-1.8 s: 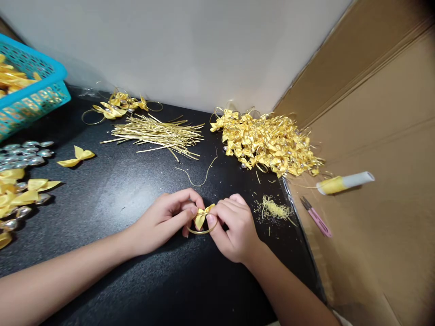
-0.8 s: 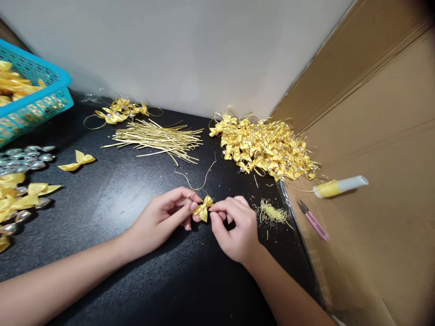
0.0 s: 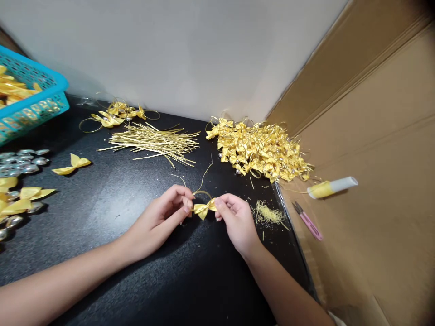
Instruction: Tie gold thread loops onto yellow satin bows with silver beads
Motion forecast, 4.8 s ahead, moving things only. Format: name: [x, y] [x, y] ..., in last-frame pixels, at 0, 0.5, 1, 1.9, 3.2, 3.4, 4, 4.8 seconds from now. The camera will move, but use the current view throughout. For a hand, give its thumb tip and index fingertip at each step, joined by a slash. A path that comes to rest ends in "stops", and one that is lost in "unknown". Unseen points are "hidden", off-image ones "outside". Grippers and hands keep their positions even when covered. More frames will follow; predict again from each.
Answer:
left hand: [191, 207]/[193, 204] [194, 217]/[197, 219] [184, 221]/[192, 228] [195, 216]/[192, 222] [190, 211]/[196, 209] [192, 216]/[203, 212] [190, 215]/[199, 196] [194, 223]/[197, 222]
right hand: [213, 198]/[212, 208] [208, 211]/[205, 216] [217, 211]/[213, 212] [202, 218]/[200, 215] [207, 214]/[202, 218] [206, 214]/[201, 218] [209, 207]/[202, 211] [208, 206]/[204, 211]

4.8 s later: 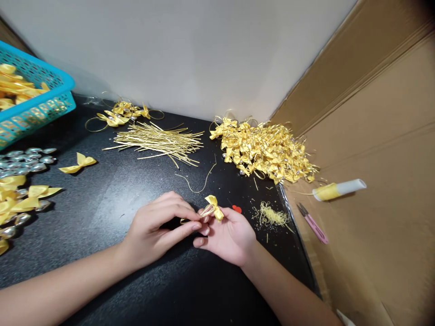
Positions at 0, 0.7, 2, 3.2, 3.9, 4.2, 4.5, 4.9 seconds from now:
yellow satin bow with silver bead and gold loop: [213, 208] [209, 214] [202, 213] [206, 214] [248, 183] [316, 144] hidden hidden
left hand: [198, 224]/[202, 223] [194, 211]/[205, 199] [197, 218]/[204, 214] [204, 218]/[205, 219] [200, 213]/[203, 204] [200, 209]/[200, 207] [200, 210]/[200, 213] [206, 249]/[205, 254]
right hand: [212, 206]/[208, 212] [207, 213]/[207, 224] [220, 216]/[219, 216] [214, 216]/[213, 228] [253, 187]/[253, 192] [311, 144]/[306, 145] [297, 153]/[293, 154] [213, 192]/[214, 190]

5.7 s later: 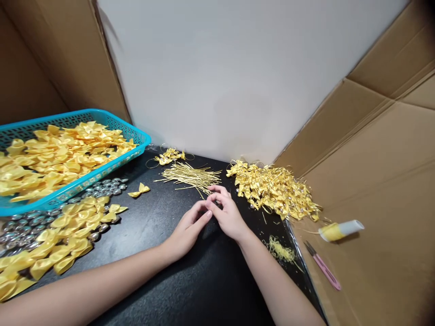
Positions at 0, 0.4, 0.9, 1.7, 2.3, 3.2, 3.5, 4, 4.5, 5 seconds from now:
gold thread strand: [212, 210] [208, 205] [207, 208] [209, 211] [208, 216] [207, 217] [206, 217] [206, 213] [213, 210] [212, 213]
left hand: [212, 211]/[215, 207] [209, 208]/[201, 226] [203, 198]/[202, 207] [213, 213]/[216, 210] [213, 214]/[211, 218] [206, 212]/[202, 226] [206, 215]/[201, 229] [204, 211]/[200, 225] [211, 208]/[211, 214] [210, 215]/[215, 210]
right hand: [205, 202]/[205, 206] [216, 201]/[213, 196] [212, 207]/[212, 211] [211, 208]/[213, 214] [210, 216]/[210, 213] [210, 210]/[212, 215] [209, 211]/[210, 215] [208, 216]/[211, 214] [219, 205]/[221, 209] [218, 208]/[221, 211]

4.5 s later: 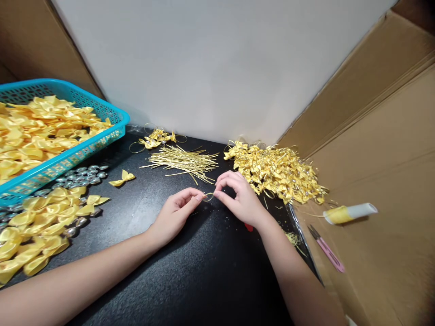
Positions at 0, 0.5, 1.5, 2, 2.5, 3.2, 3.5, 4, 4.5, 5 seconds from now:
left hand: [204, 196]/[206, 202] [204, 204]/[210, 198] [209, 201]/[209, 205] [206, 198]/[208, 200] [208, 201]/[206, 206] [199, 197]/[207, 193] [208, 204]/[206, 202] [210, 199]/[203, 208] [212, 206]/[211, 214] [213, 209]/[214, 214]
right hand: [214, 192]/[217, 196] [213, 196]/[216, 199] [210, 208]/[212, 193] [205, 206]/[213, 194] [208, 201]/[208, 200] [211, 199]/[209, 201] [210, 198]/[209, 199] [207, 203]/[206, 202] [205, 206]/[206, 207] [210, 215]/[204, 199]

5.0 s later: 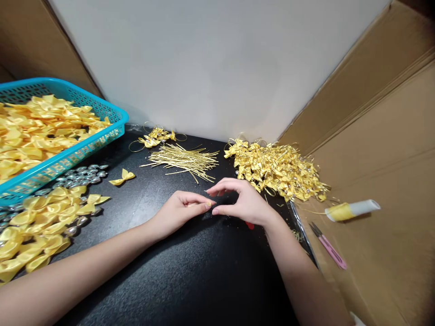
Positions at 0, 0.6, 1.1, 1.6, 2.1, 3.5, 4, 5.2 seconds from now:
gold thread strand: [211, 202] [206, 203] [211, 201] [208, 200] [214, 202] [259, 220] [244, 226] [246, 227]
pink thread snips: [330, 247] [330, 247] [330, 247] [330, 247] [330, 247] [330, 247] [330, 244] [294, 254]
left hand: [213, 207]/[215, 212] [213, 207]/[211, 215] [212, 205]/[211, 213] [211, 203]/[210, 211] [213, 203]/[212, 212] [264, 222]/[254, 238] [284, 229]/[279, 239] [288, 239]/[281, 251]
right hand: [211, 213]/[205, 197] [207, 205]/[205, 208] [207, 214]/[199, 201] [209, 203]/[208, 206] [221, 200]/[220, 206] [259, 220]/[260, 225] [319, 242]/[325, 235] [294, 257]/[280, 256]

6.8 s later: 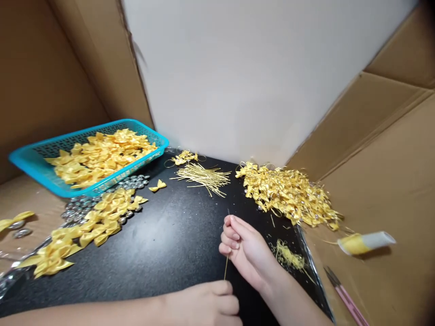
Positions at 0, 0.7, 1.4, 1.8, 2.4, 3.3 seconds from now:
yellow satin bow: [158, 187] [170, 182] [221, 218] [221, 220] [223, 224] [221, 228]
left hand: outside [176, 187]/[172, 195] [220, 218]/[222, 212] [222, 224]/[223, 216] [220, 229]/[224, 219] [219, 230]/[223, 221]
right hand: [230, 216]/[229, 224] [233, 220]/[231, 225] [226, 227]/[224, 230] [225, 228]/[223, 232] [224, 233]/[221, 237] [223, 235]/[221, 239]

